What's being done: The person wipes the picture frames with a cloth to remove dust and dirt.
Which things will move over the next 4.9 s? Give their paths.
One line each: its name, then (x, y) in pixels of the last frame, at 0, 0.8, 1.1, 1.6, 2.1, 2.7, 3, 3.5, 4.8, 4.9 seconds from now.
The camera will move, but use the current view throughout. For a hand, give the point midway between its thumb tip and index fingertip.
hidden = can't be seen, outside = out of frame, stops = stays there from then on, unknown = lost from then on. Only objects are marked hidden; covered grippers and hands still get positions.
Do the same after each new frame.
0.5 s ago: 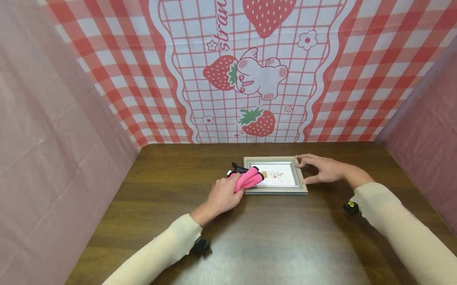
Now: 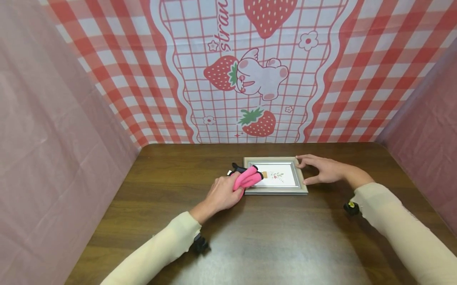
pink cloth with black trim: (246, 178) (243, 165) (243, 161) (244, 161) (244, 166) (245, 177) (246, 182) (246, 181) (243, 163) (243, 162)
left hand: (245, 184) (245, 167) (246, 163) (246, 163) (246, 170) (245, 182) (247, 185) (245, 186) (246, 165) (246, 164)

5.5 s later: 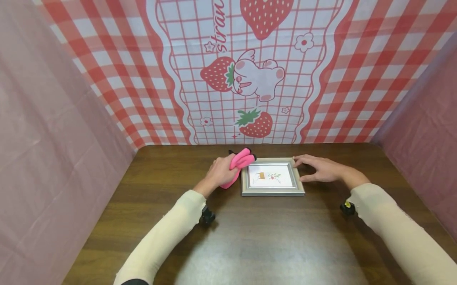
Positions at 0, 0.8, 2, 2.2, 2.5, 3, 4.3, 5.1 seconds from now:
pink cloth with black trim: (239, 163) (248, 172) (256, 189) (260, 189) (269, 189) (284, 190) (290, 190) (265, 189)
left hand: (242, 165) (247, 179) (257, 195) (263, 194) (272, 195) (286, 196) (292, 196) (268, 195)

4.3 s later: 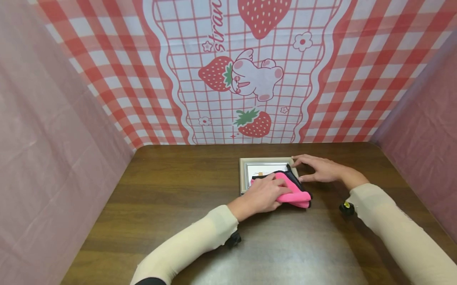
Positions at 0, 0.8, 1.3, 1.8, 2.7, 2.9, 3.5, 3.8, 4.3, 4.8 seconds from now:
pink cloth with black trim: (288, 190) (263, 189) (255, 189) (259, 189) (281, 190) (291, 190) (294, 190) (290, 191) (277, 190) (262, 191)
left hand: (291, 196) (267, 195) (258, 195) (263, 195) (285, 196) (294, 197) (297, 197) (293, 197) (281, 197) (267, 196)

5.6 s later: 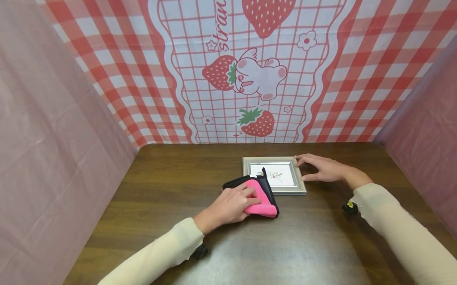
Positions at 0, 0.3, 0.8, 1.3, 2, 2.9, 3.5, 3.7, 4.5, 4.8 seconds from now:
pink cloth with black trim: (256, 198) (257, 199) (256, 200) (255, 201) (254, 200) (264, 199) (284, 200) (289, 200) (295, 201) (293, 201)
left hand: (261, 204) (263, 209) (260, 196) (259, 193) (259, 190) (270, 190) (288, 189) (293, 189) stops

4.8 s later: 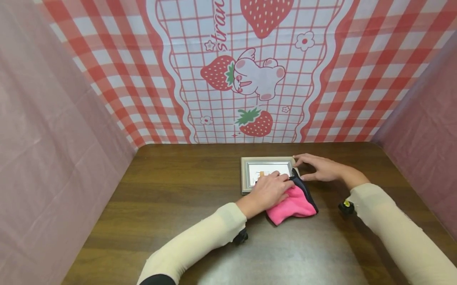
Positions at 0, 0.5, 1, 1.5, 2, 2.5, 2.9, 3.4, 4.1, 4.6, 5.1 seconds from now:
pink cloth with black trim: (291, 201) (279, 200) (261, 201) (260, 200) (268, 201) (288, 200) (295, 201) (291, 201) (262, 200) (260, 200) (243, 188)
left hand: (295, 189) (284, 189) (268, 190) (266, 189) (274, 189) (294, 189) (300, 189) (296, 190) (268, 191) (265, 188) (247, 175)

